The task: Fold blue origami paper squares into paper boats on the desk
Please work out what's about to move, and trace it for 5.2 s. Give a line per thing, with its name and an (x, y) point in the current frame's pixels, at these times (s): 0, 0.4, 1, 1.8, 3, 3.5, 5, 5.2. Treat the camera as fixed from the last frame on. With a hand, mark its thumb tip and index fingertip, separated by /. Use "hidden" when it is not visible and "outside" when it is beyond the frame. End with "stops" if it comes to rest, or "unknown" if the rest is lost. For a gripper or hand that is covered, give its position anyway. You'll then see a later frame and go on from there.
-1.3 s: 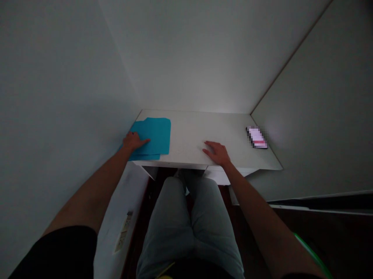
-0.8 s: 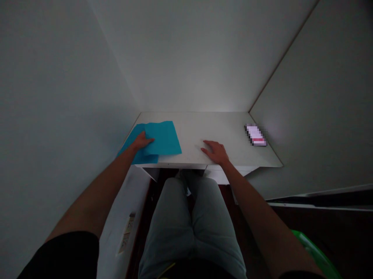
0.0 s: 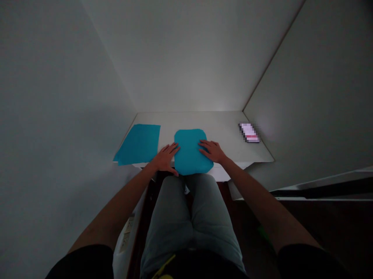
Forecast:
blue origami paper sheet: (192, 152) (192, 154) (193, 142) (194, 143) (197, 147) stops
left hand: (179, 172)/(181, 147) (176, 161)/(182, 150) (179, 145)/(177, 145) (193, 147)/(189, 138) (190, 160)/(188, 144) (190, 162)/(193, 149) (196, 150)/(194, 147) (193, 149)/(193, 146)
right hand: (200, 150)/(198, 143) (210, 174)/(202, 152) (208, 147)/(208, 140) (205, 149)/(203, 145) (207, 148)/(203, 145) (205, 150)/(203, 145) stops

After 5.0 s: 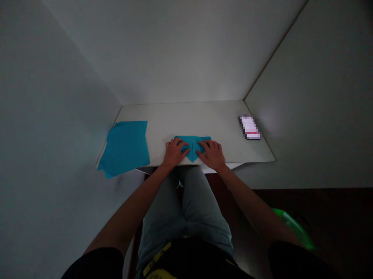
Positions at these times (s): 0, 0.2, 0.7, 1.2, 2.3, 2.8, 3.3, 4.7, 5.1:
left hand: (189, 149)/(187, 145) (187, 149)/(187, 144) (182, 149)/(173, 134) (183, 149)/(176, 135) (181, 147)/(177, 136) (181, 148)/(182, 142) (181, 148)/(185, 144) (175, 147)/(174, 140) (176, 165)/(179, 154)
right hand: (197, 151)/(199, 143) (197, 151)/(197, 144) (198, 148)/(202, 135) (199, 148)/(206, 134) (199, 150)/(206, 132) (204, 145)/(201, 142) (202, 148)/(199, 146) (200, 145)/(199, 138) (200, 163)/(198, 152)

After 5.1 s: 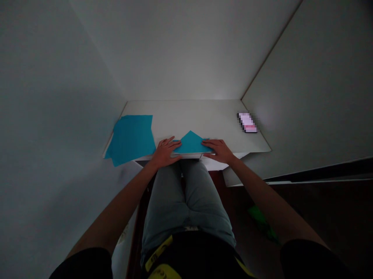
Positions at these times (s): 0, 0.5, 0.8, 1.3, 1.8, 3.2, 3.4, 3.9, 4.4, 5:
blue origami paper sheet: (192, 144) (191, 144) (191, 144) (192, 142) (194, 142) (193, 142) (192, 147) (193, 135) (192, 143) (193, 142)
left hand: (181, 156)/(183, 145) (180, 154)/(173, 140) (180, 153)/(175, 142) (178, 149)/(182, 144) (181, 149)/(180, 146) (181, 153)/(183, 146) (180, 154)/(182, 152) (180, 131)/(178, 132) (178, 142)/(180, 136) (178, 140)/(180, 137)
right hand: (203, 154)/(201, 144) (204, 150)/(202, 146) (203, 148)/(203, 145) (204, 146)/(203, 142) (205, 144)/(206, 137) (204, 154)/(202, 146) (206, 153)/(204, 151) (208, 130)/(205, 128) (206, 143)/(202, 138) (206, 137)/(203, 137)

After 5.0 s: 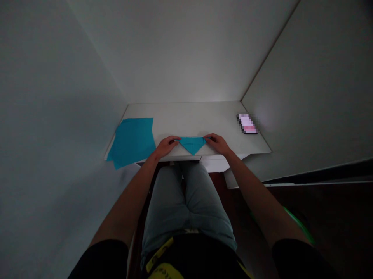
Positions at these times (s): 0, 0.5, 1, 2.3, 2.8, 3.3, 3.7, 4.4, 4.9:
blue origami paper sheet: (192, 144) (192, 144) (190, 143) (191, 145) (197, 146) (200, 143) (200, 139) (194, 132) (192, 133)
left hand: (178, 142)/(180, 139) (179, 139)/(180, 137) (178, 138)/(178, 135) (178, 140)/(178, 139) (183, 145)/(181, 147) (186, 142)/(186, 144) (189, 134)/(188, 138) (181, 124)/(182, 123) (181, 126)/(181, 124)
right hand: (205, 139)/(203, 138) (205, 139)/(203, 136) (204, 141)/(203, 138) (204, 139)/(203, 137) (207, 136)/(205, 134) (210, 132)/(209, 131) (211, 132)/(209, 131) (205, 141)/(204, 138) (203, 140)/(202, 137)

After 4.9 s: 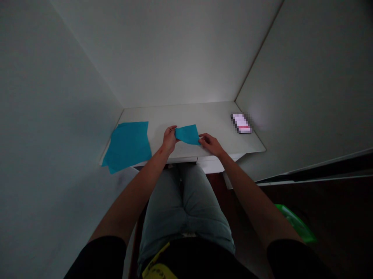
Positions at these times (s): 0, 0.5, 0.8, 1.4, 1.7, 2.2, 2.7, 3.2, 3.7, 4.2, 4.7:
blue origami paper sheet: (188, 135) (198, 140) (197, 138) (187, 145) (189, 145) (190, 144) (190, 146) (189, 145) (188, 142) (187, 144) (187, 146)
left hand: (176, 128)/(176, 127) (190, 132)/(192, 130) (188, 125)/(189, 123) (188, 135)/(189, 129) (192, 135)/(190, 127) (188, 143)/(185, 140) (185, 152)/(187, 143) (183, 147)/(184, 146) (183, 142)/(180, 133) (183, 152)/(185, 145) (180, 144)/(181, 139)
right hand: (199, 141)/(197, 138) (197, 147)/(198, 141) (198, 145)/(198, 137) (195, 145)/(198, 131) (195, 145)/(196, 143) (198, 140)/(199, 141) (197, 144)/(192, 142) (199, 144)/(194, 136) (197, 142)/(195, 133) (195, 150)/(192, 144) (195, 142)/(196, 144)

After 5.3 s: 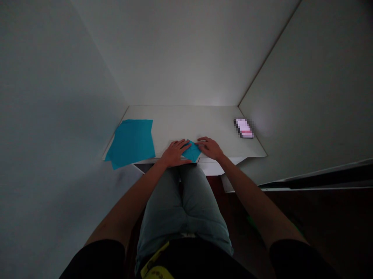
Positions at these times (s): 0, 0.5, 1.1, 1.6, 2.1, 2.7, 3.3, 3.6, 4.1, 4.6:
blue origami paper sheet: (192, 151) (188, 140) (190, 143) (192, 146) (191, 142) (193, 137) (193, 142) (191, 142) (187, 138) (189, 141)
left hand: (190, 161)/(193, 145) (187, 143)/(185, 143) (186, 141)/(186, 142) (184, 143)/(186, 143) (185, 140)/(184, 142) (186, 146)/(184, 144) (192, 147)/(189, 138) (189, 145)/(190, 136) (183, 139)/(185, 132) (187, 141)/(187, 133)
right hand: (199, 146)/(194, 143) (201, 139)/(199, 141) (200, 143)/(200, 143) (203, 143)/(200, 143) (203, 140)/(202, 137) (193, 139)/(195, 138) (190, 142)/(191, 135) stops

